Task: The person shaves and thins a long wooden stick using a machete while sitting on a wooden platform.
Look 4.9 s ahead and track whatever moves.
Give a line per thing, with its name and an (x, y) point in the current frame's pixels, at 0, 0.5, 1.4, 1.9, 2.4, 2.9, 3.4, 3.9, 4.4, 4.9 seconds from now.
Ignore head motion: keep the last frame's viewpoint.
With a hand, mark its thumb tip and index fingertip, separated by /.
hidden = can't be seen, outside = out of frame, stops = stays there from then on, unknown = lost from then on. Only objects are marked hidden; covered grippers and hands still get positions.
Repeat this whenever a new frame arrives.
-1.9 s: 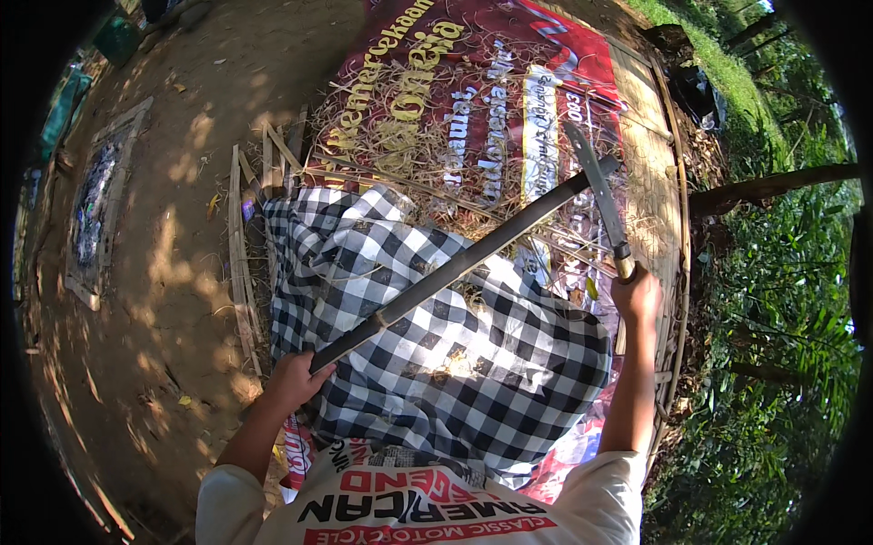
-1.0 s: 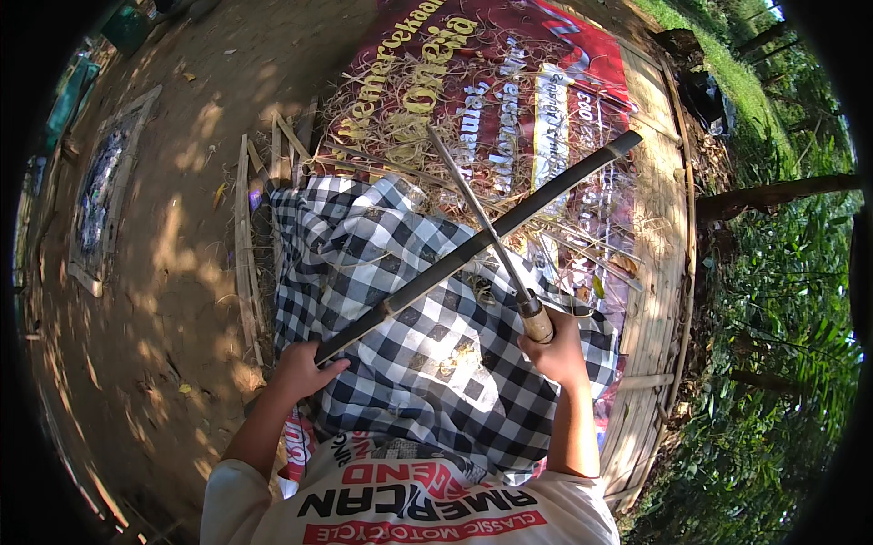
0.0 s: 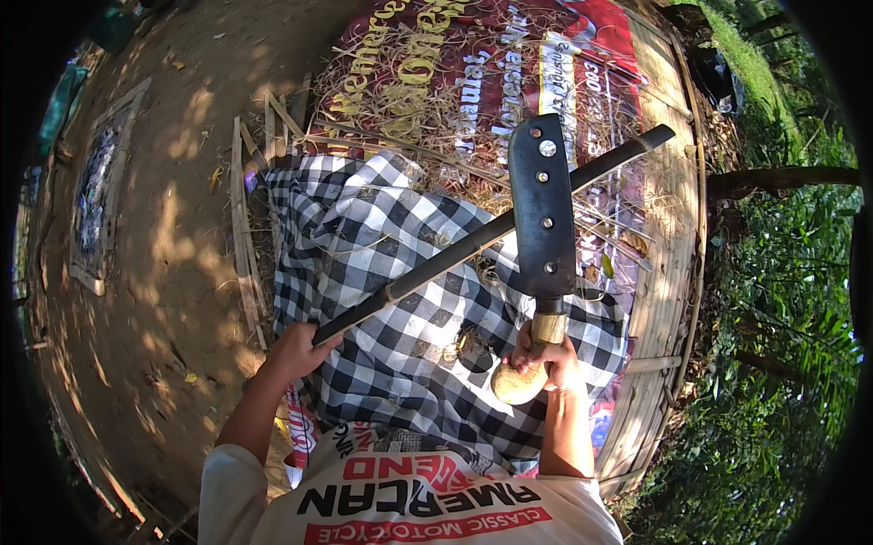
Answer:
long bamboo strip: (447, 258) (451, 259) (441, 257) (441, 274) (448, 273) (446, 276) (445, 277) (466, 258) (451, 257) (458, 253)
machete with wooden handle: (546, 252) (451, 296) (490, 287) (562, 259) (530, 255) (512, 281) (544, 275) (458, 272) (442, 290) (586, 222)
right hand: (531, 361)/(525, 342) (484, 396)/(472, 379) (500, 396)/(484, 371) (549, 365)/(539, 338) (529, 359)/(524, 340) (516, 384)/(507, 367) (519, 381)/(520, 363) (509, 365)/(518, 347) (504, 336)/(515, 311) (604, 281)/(613, 278)

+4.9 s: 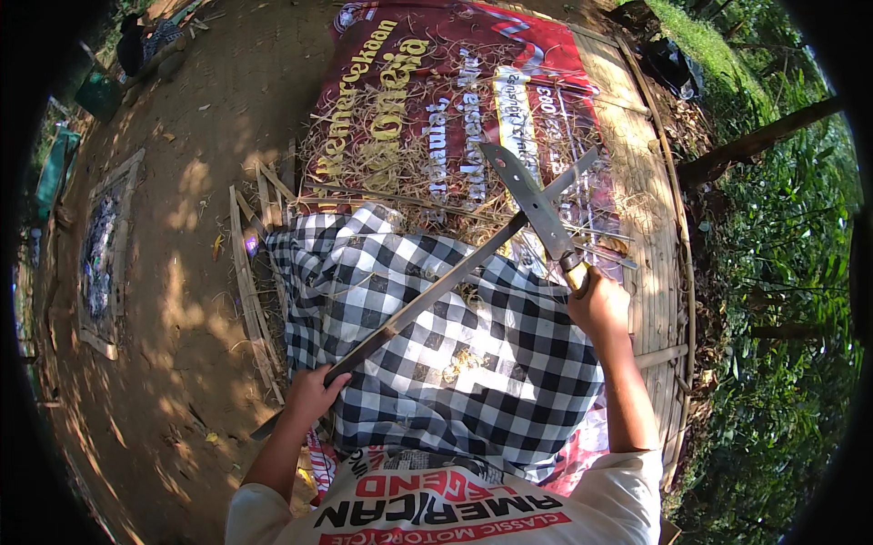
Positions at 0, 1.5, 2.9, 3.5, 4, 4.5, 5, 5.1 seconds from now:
long bamboo strip: (443, 286) (453, 250) (442, 280) (445, 280) (449, 284) (454, 287) stops
machete with wooden handle: (552, 234) (658, 226) (584, 242) (571, 267) (565, 278) (584, 280) stops
left hand: (349, 376)/(335, 374) (344, 372)/(334, 367) (330, 369)/(318, 376) stops
right hand: (580, 284)/(589, 279) (652, 267)/(657, 269) (576, 305)/(571, 293) (539, 341)/(545, 332) (555, 369)/(558, 354) (565, 367)/(567, 352) (570, 366)/(574, 350) (560, 370)/(562, 352)

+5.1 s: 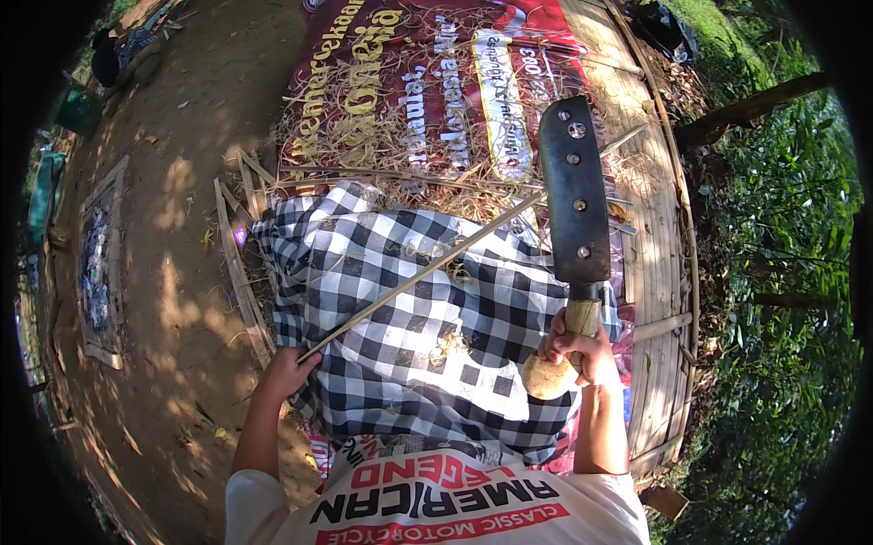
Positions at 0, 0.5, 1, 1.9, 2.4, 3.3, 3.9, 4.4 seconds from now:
long bamboo strip: (445, 259) (446, 263) (445, 262) (436, 265) (439, 261) (430, 275) (427, 268) (421, 288)
machete with wooden handle: (580, 241) (545, 264) (520, 261) (526, 265) (525, 277) (484, 304) (540, 281) (477, 319)
right hand: (555, 349)/(558, 329) (538, 369)/(539, 351) (522, 374)/(523, 357) (519, 376)/(521, 360) (509, 382)/(509, 363) (489, 407)/(487, 381) (519, 391)/(516, 368) (496, 418)/(485, 402)

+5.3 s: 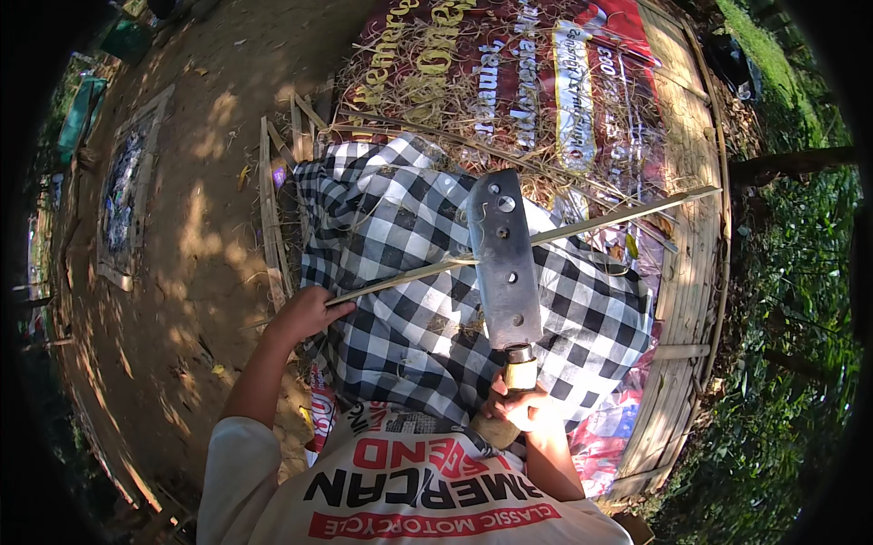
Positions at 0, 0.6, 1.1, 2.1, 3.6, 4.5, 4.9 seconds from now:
long bamboo strip: (468, 260) (471, 255) (472, 252) (461, 254) (446, 257) (457, 243) (451, 241)
machete with wooden handle: (510, 302) (499, 303) (548, 291) (491, 306) (487, 306) (458, 318) (483, 303)
left hand: (352, 307)/(326, 313) (357, 308)/(327, 312) (356, 307)/(331, 310) (363, 310)/(329, 315) (371, 307)/(343, 308) (369, 308)/(346, 302) (368, 309)/(334, 306)
right hand: (508, 409)/(500, 389) (499, 411)/(493, 385) (538, 399)/(527, 381) (499, 405)/(492, 384) (495, 409)/(489, 390) (487, 412)/(477, 389) (503, 408)/(490, 390)

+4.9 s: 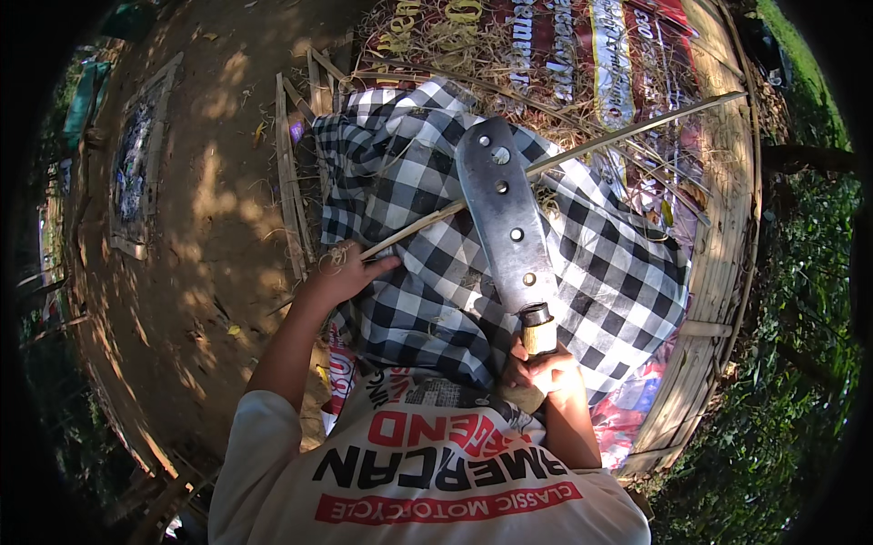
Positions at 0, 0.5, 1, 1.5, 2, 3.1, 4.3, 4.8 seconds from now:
long bamboo strip: (484, 192) (486, 189) (484, 188) (416, 97) outside (538, 256) (473, 143) (471, 170)
machete with wooden handle: (518, 259) (495, 277) (487, 279) (648, 267) (698, 316) (675, 342) (697, 302) (476, 249)
left hand: (394, 262)/(356, 260) (406, 265)/(361, 263) (403, 264)/(359, 259) (421, 141)/(395, 176) outside/(532, 37) (615, 332)/(617, 316) (378, 257)/(356, 259) (387, 266)/(356, 270)
right hand: (535, 374)/(522, 353) (527, 375)/(515, 349) (523, 377)/(509, 356) (600, 359)/(602, 337) (618, 358)/(622, 349) (677, 352)/(667, 346) (638, 370)/(660, 353) (550, 320)/(550, 275)

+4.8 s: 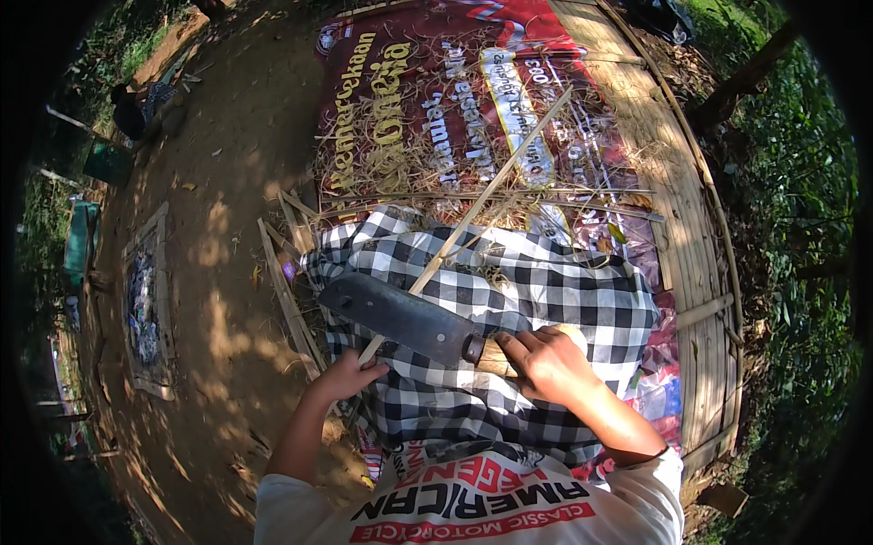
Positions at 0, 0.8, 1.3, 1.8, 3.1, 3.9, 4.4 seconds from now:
long bamboo strip: (430, 272) (443, 272) (444, 260) (452, 263) (437, 268) (437, 266) (447, 247)
machete with wooden handle: (443, 335) (509, 249) (439, 301) (505, 297) (482, 261) (429, 291) (447, 265)
left hand: (387, 368)/(362, 377) (383, 355)/(375, 372) (381, 351)/(370, 373) (382, 352)/(374, 372) (381, 347)/(371, 371) (380, 352)/(372, 372) (376, 353)/(366, 371)
right hand: (525, 370)/(508, 335) (567, 295)/(567, 273) (514, 334)/(510, 308) (575, 317)/(573, 291) (549, 292)/(549, 271) (503, 301)/(502, 283) (516, 289)/(514, 270)

